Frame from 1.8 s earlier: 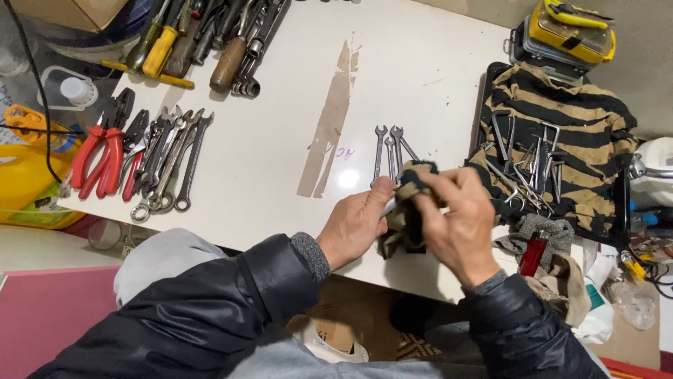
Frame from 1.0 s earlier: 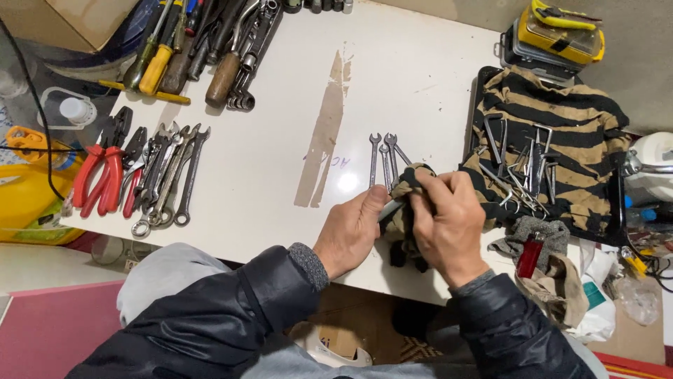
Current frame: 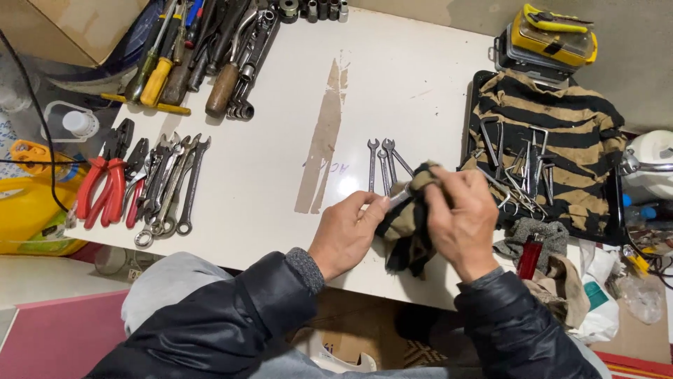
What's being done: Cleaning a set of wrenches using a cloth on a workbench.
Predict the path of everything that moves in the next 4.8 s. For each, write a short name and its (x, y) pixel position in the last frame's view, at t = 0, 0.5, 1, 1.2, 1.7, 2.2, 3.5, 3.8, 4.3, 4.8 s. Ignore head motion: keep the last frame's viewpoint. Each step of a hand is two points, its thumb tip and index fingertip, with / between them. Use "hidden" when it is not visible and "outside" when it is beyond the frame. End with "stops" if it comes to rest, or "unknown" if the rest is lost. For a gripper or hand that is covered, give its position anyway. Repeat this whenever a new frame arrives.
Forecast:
silver open-end wrench: (392, 202) (386, 219) (394, 225) (397, 228) (393, 206) (391, 209) (394, 213) (399, 214) (397, 218) (401, 209)
small black and tan striped rag: (410, 218) (411, 226) (409, 241) (415, 237) (412, 216) (417, 204) (412, 218) (416, 215) (412, 222) (423, 214)
left hand: (384, 198)/(381, 206) (393, 220)/(395, 225) (388, 217)/(389, 228) (398, 233)/(396, 239) (382, 202)/(385, 225) (381, 202)/(391, 219) (387, 209)/(394, 224) (391, 215)/(400, 231) (391, 214)/(399, 232) (389, 214)/(396, 235)
right hand: (438, 186)/(432, 174) (413, 207)/(402, 195) (419, 231)/(410, 219) (411, 216)/(405, 202) (434, 204)/(428, 181) (430, 187)/(424, 164) (432, 193)/(431, 176) (428, 197)/(427, 176) (419, 214)/(405, 198) (449, 180)/(446, 170)

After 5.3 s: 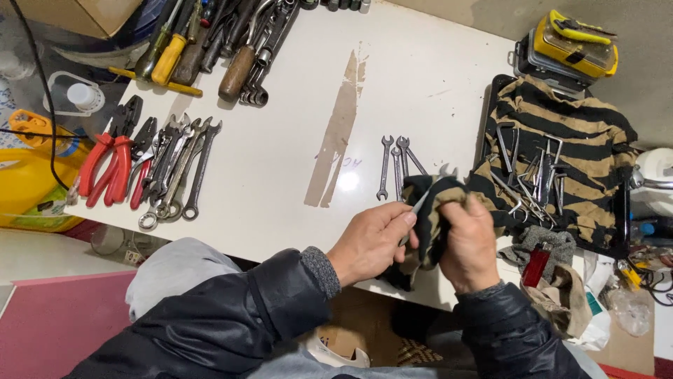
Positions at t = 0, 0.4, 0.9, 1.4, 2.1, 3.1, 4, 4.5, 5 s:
silver open-end wrench: (421, 203) (428, 188) (438, 186) (430, 208) (449, 189) (435, 216) (458, 191) (435, 207) (463, 192)
small black and tan striped rag: (431, 223) (420, 226) (424, 221) (439, 217) (428, 226) (452, 221) (428, 231) (454, 219) (430, 229)
left hand: (409, 213)/(420, 226) (398, 208)/(406, 223) (412, 214)/(418, 224) (417, 217)/(421, 233) (416, 212)/(412, 226) (421, 216)/(417, 233) (408, 210)/(409, 216) (410, 209)/(423, 222) (414, 218)/(420, 220)
right hand: (434, 202)/(431, 200) (417, 214)/(416, 218) (422, 216)/(424, 218) (438, 205)/(438, 207) (424, 213)/(427, 212) (457, 200)/(459, 197) (438, 221)/(436, 209) (464, 197)/(464, 189) (437, 216)/(437, 211)

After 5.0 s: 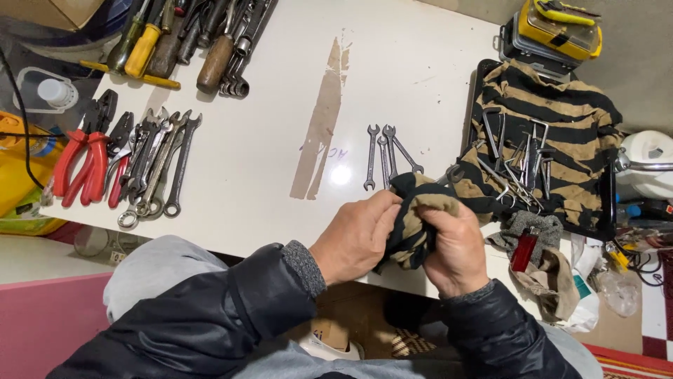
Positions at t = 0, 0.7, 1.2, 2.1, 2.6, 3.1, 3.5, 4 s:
silver open-end wrench: (445, 179) (412, 196) (398, 206) (389, 201) (383, 216) (396, 226) (397, 219) (387, 231)
small black and tan striped rag: (414, 218) (429, 216) (427, 212) (440, 204) (399, 228) (411, 228) (402, 248) (401, 263)
left hand: (397, 206)/(403, 208) (396, 207)/(404, 222) (395, 214)/(390, 229) (379, 204)/(378, 216) (377, 214)/(378, 225) (396, 229)/(394, 237) (389, 215)/(390, 226) (377, 223)/(377, 235)
right hand: (420, 204)/(420, 199) (433, 201)/(434, 194) (428, 196)/(422, 191) (471, 182)/(480, 171) (401, 224)/(400, 192) (420, 186)/(409, 185) (418, 199)/(412, 213) (398, 234)/(399, 244)

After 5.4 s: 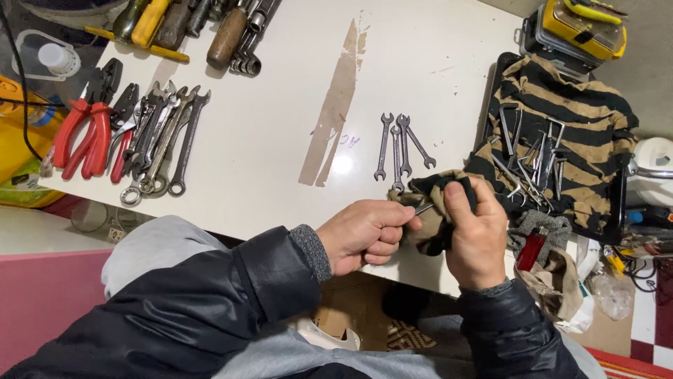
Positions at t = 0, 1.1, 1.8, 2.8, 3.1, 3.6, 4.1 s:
small black and tan striped rag: (433, 211) (414, 198) (433, 203) (405, 191) (432, 202) (423, 200) (424, 205)
left hand: (411, 211)/(415, 224) (411, 203)/(415, 217) (414, 210)/(417, 225) (417, 204)/(418, 224) (422, 220)/(425, 236) (412, 208)/(414, 210) (403, 206)/(415, 204)
right hand: (459, 183)/(452, 181) (428, 194)/(431, 176) (463, 172)/(455, 164) (438, 187)/(433, 175) (457, 176)/(456, 168) (437, 184)/(439, 173) (448, 183)/(443, 176)

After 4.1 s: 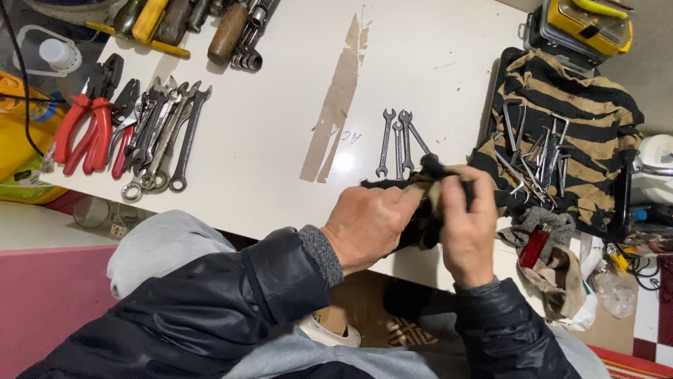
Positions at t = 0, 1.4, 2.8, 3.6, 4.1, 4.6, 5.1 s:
silver open-end wrench: hidden hidden (406, 187) (417, 194) (416, 204) (419, 211) (412, 189)
small black and tan striped rag: (425, 200) (419, 192) (419, 202) (441, 198) (430, 222) (427, 224) (451, 195)
left hand: (404, 201)/(415, 199) (388, 156)/(405, 200) (396, 166)/(395, 224) (406, 197)/(418, 208) (411, 210)/(417, 207) (413, 207)/(416, 224) (400, 184)/(404, 208)
right hand: (449, 178)/(444, 171) (412, 205)/(428, 173) (424, 181)/(426, 173) (464, 171)/(455, 162) (437, 178)/(431, 171) (437, 195)/(434, 183) (496, 168)/(497, 157)

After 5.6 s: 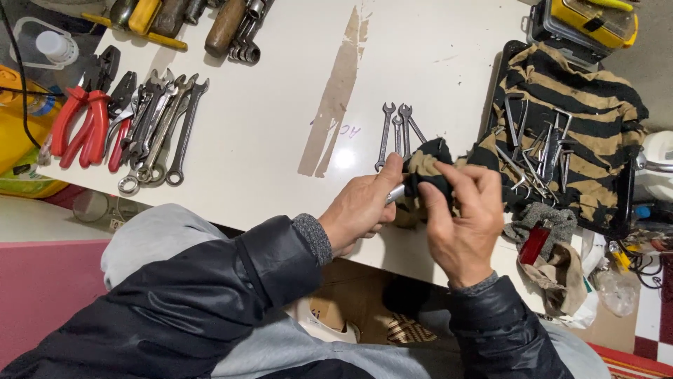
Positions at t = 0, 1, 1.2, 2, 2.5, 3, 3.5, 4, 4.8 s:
silver open-end wrench: (394, 194) (393, 193) (396, 195) (408, 202) (408, 201) (408, 200) (415, 203) (409, 212) (376, 166)
small black and tan striped rag: (425, 181) (417, 194) (411, 195) (426, 203) (420, 208) (422, 208) (427, 215) (422, 228) (411, 222)
left hand: (394, 153)/(405, 199) (393, 157)/(403, 201) (398, 154)/(403, 212) (405, 202)/(408, 214) (408, 202)/(408, 215) (405, 198)/(411, 216) (411, 204)/(409, 217) (404, 211)/(394, 223) (377, 149)/(393, 178)
right hand: (429, 180)/(440, 161) (421, 184)/(421, 174) (403, 193)/(407, 183) (429, 182)/(428, 178) (426, 180)/(423, 180) (413, 196)/(419, 190) (439, 179)/(440, 174) (422, 189)/(423, 182) (431, 188)/(438, 171)

